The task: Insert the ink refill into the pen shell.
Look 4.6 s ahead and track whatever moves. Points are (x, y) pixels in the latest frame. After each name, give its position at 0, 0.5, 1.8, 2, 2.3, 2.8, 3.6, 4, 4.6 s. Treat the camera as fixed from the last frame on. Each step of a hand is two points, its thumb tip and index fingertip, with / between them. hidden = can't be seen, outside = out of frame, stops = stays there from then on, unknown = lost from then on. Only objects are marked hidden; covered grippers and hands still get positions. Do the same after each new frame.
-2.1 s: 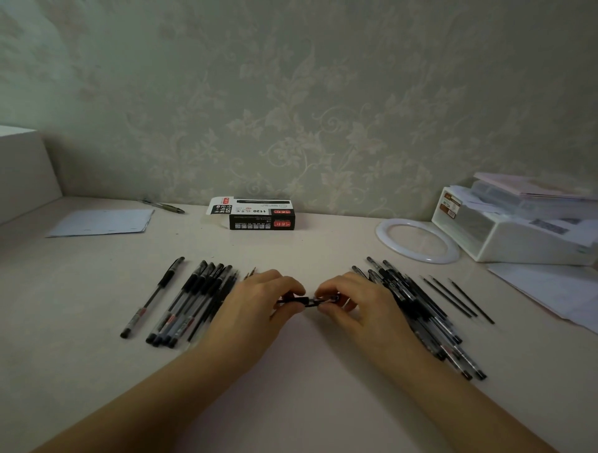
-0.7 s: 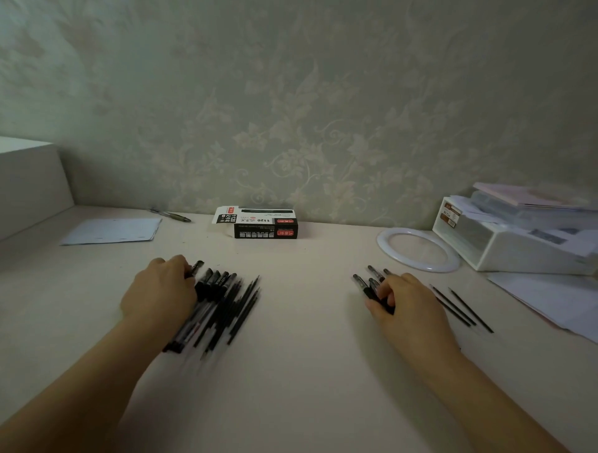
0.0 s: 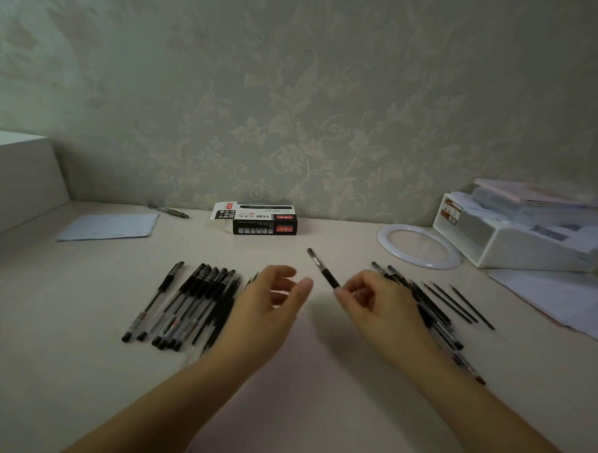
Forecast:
clear pen shell with black grip: (337, 288) (312, 297) (296, 305) (301, 301) (299, 304) (301, 303) (300, 301) (303, 300) (304, 296)
clear pen cap with black clip: (316, 259) (330, 290) (318, 323) stops
metal pen tip cone: hidden hidden (318, 303) (321, 301) (317, 303) (322, 302) (336, 288) (335, 306) hidden
thin black ink refill: hidden hidden hidden hidden hidden hidden (318, 298) (317, 298) (325, 287)
left hand: (309, 279)/(303, 272) (320, 298)/(323, 306) (314, 304)/(313, 301) (316, 299)/(319, 302) (312, 301)/(311, 304) (314, 302)/(313, 305) (313, 299)/(322, 295) (309, 299)/(323, 292) (318, 297)/(329, 271)
right hand: (336, 289)/(345, 297) (319, 289)/(320, 289) (316, 298)/(317, 311) (320, 299)/(318, 311) (316, 301)/(316, 298) (322, 299)/(322, 306) (336, 285)/(336, 289) (340, 310)/(333, 309) (333, 283)/(321, 284)

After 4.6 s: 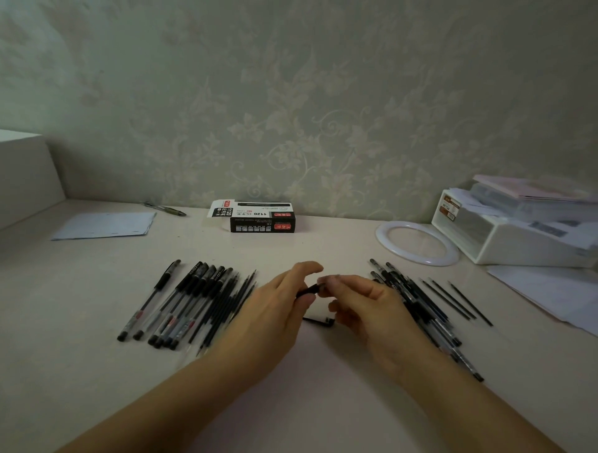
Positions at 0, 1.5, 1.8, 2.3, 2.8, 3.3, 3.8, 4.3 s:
clear pen shell with black grip: (301, 293) (281, 289) (290, 297) (284, 295) (289, 299) (280, 296) (280, 300) (285, 304)
metal pen tip cone: hidden hidden hidden (337, 304) (337, 304) (337, 304) (335, 305) (316, 297)
thin black ink refill: (322, 285) (438, 303) stops
thin black ink refill: hidden (299, 285) (324, 291) (338, 279) (323, 286) (302, 285) (306, 290) (309, 299)
left hand: (315, 294)/(326, 268) (294, 287)/(284, 289) (312, 294)/(312, 290) (302, 288)/(313, 285) (313, 294)/(319, 288) (302, 288)/(313, 281) (301, 293)/(312, 290) (310, 300)/(317, 298)
right hand: (331, 281)/(318, 281) (298, 301)/(300, 310) (327, 282)/(314, 291) (366, 263)/(351, 273) (336, 271)/(321, 284) (325, 305)/(327, 296) (336, 307)/(333, 308) (320, 301)/(316, 295)

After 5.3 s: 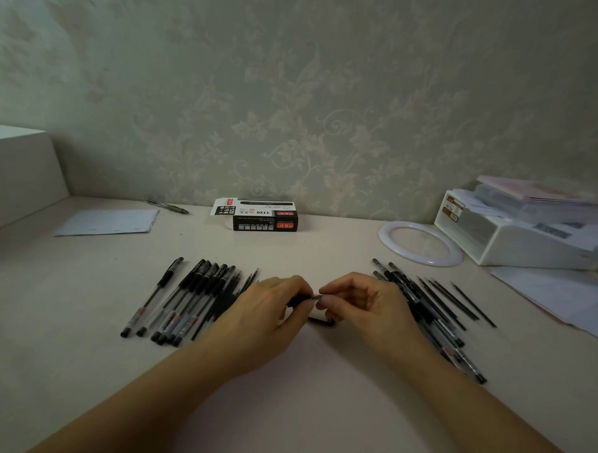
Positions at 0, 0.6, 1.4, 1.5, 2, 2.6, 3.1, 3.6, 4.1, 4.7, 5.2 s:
clear pen shell with black grip: (292, 303) (294, 300) (295, 297) (288, 295) (285, 301) (289, 302) (291, 298) (214, 265) (203, 270) hidden hidden
clear pen cap with black clip: (320, 320) (320, 320) (320, 320) (320, 320) (321, 299) (318, 304) (316, 300) (234, 248) (209, 263) stops
clear pen shell with black grip: hidden hidden hidden hidden hidden hidden hidden hidden (386, 302) (329, 322) (308, 300)
clear pen cap with black clip: hidden hidden hidden hidden hidden hidden hidden hidden (369, 291) (342, 273) (331, 293)
left hand: (316, 301)/(314, 303) (313, 302)/(316, 300) (314, 301)/(317, 297) (306, 296)/(306, 294) (304, 301)/(306, 301) (307, 301)/(311, 303) (309, 296)/(313, 298) (223, 253)/(224, 249) (200, 268)/(196, 263) (332, 297)/(326, 295) (322, 300)/(313, 308)
right hand: (321, 303)/(320, 295) (317, 298)/(318, 302) (322, 289)/(321, 298) (316, 300)/(325, 292) (330, 299)/(325, 294) (323, 307)/(320, 298) (322, 301)/(320, 294) (362, 287)/(368, 287) (372, 292)/(384, 297) (334, 282)/(332, 300) (325, 287)/(322, 299)

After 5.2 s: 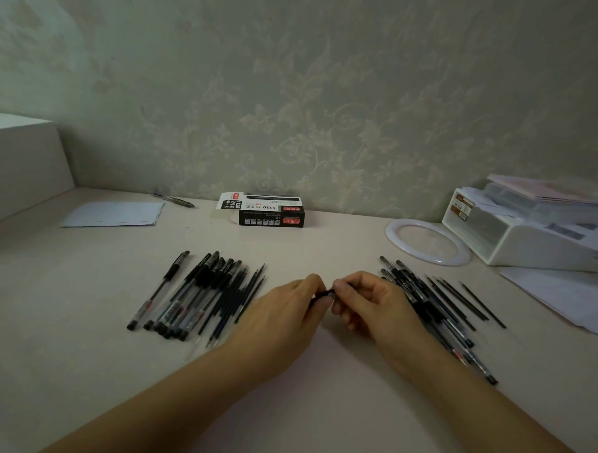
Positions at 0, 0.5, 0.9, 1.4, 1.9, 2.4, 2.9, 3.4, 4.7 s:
clear pen shell with black grip: (316, 297) (304, 292) (293, 285) (311, 292) (312, 293) (313, 290) (314, 292) (317, 290) (321, 288)
clear pen cap with black clip: (341, 290) (342, 275) (342, 299) (337, 303) stops
metal pen tip cone: hidden hidden (310, 277) (329, 292) (327, 293) (328, 292) (330, 293) (346, 280) hidden
thin black ink refill: hidden hidden hidden hidden hidden hidden hidden (332, 285) (343, 273)
left hand: (331, 297)/(322, 305) (333, 286)/(283, 309) (303, 281)/(289, 283) (325, 293)/(315, 293) (321, 295)/(317, 302) (321, 292)/(316, 298) (324, 296)/(319, 300) (319, 289)/(336, 282) (320, 284)/(347, 258)
right hand: (334, 284)/(330, 295) (349, 266)/(344, 280) (340, 299)/(340, 298) (329, 287)/(327, 300) (328, 301)/(323, 293) (329, 290)/(328, 286) (330, 291)/(328, 296) (344, 281)/(342, 279) (343, 276)/(328, 274)

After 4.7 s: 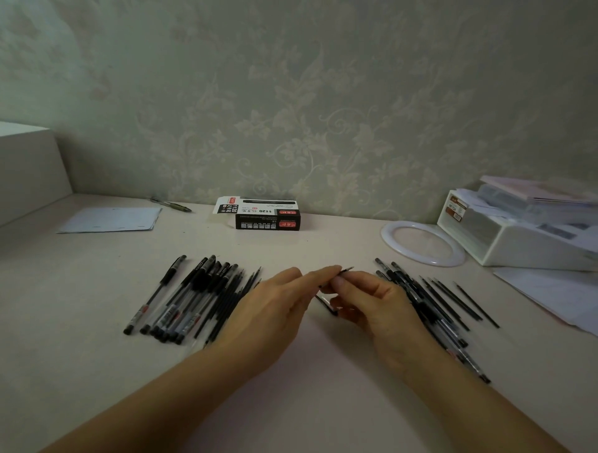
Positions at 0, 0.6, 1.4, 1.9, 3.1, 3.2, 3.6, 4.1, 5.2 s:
clear pen shell with black grip: (315, 290) (262, 282) (271, 275) (310, 287) (293, 292) (294, 294) (289, 295) (289, 300) (297, 300)
metal pen tip cone: hidden (347, 303) (347, 303) (347, 303) (347, 303) (347, 303) (347, 303) (343, 303) (323, 291)
thin black ink refill: (336, 276) (418, 279) hidden hidden hidden hidden hidden hidden hidden
thin black ink refill: hidden hidden (278, 271) (332, 280) (358, 267) (353, 270) (316, 282) (317, 288) hidden
left hand: (313, 286)/(340, 261) (279, 290)/(262, 273) (264, 275)/(261, 272) (327, 289)/(321, 282) (313, 285)/(324, 283) (315, 286)/(326, 283) (312, 287)/(322, 271) (312, 291)/(323, 281) (322, 302)/(312, 312)
right hand: (337, 278)/(322, 276) (427, 281)/(424, 287) (339, 280)/(334, 271) (350, 266)/(335, 275) (391, 252)/(375, 262) (385, 254)/(370, 265) (320, 297)/(326, 284) (336, 308)/(327, 299) (325, 297)/(318, 293)

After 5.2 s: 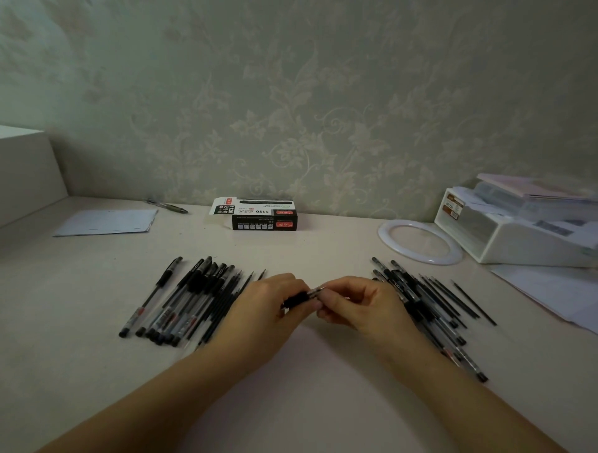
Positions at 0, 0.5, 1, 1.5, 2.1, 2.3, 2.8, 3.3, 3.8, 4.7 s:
clear pen shell with black grip: (293, 301) (294, 300) (300, 302) (305, 299) (302, 300) (304, 299) (286, 284) (287, 294) (287, 295) (292, 300)
metal pen tip cone: (320, 290) (321, 289) (318, 301) (325, 297) (321, 298) (324, 297) (310, 278) (310, 289) (311, 291) hidden
left hand: (318, 302)/(308, 312) (317, 295)/(322, 293) (315, 300)/(316, 303) (320, 302)/(325, 296) (319, 302)/(321, 300) (320, 301)/(322, 300) (299, 285)/(301, 280) (301, 296)/(301, 292) (301, 297)/(305, 294) (310, 299)/(313, 301)
right hand: (322, 297)/(315, 293) (326, 290)/(323, 285) (321, 300)/(319, 295) (325, 286)/(329, 312) (320, 297)/(323, 308) (324, 290)/(330, 318) (325, 296)/(331, 275) (329, 298)/(331, 298) (326, 300)/(323, 295) (317, 306)/(312, 300)

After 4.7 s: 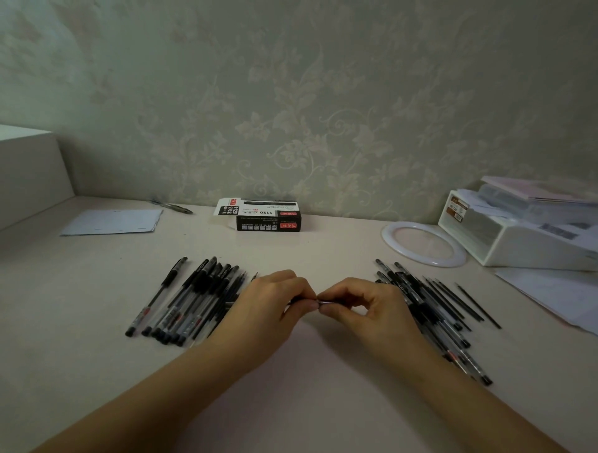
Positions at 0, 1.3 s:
clear pen shell with black grip: (296, 301) (208, 268)
clear pen cap with black clip: (324, 302) (218, 263)
left hand: (315, 301)/(317, 302) (210, 264)/(199, 260)
right hand: (322, 307)/(316, 301) (390, 289)/(407, 294)

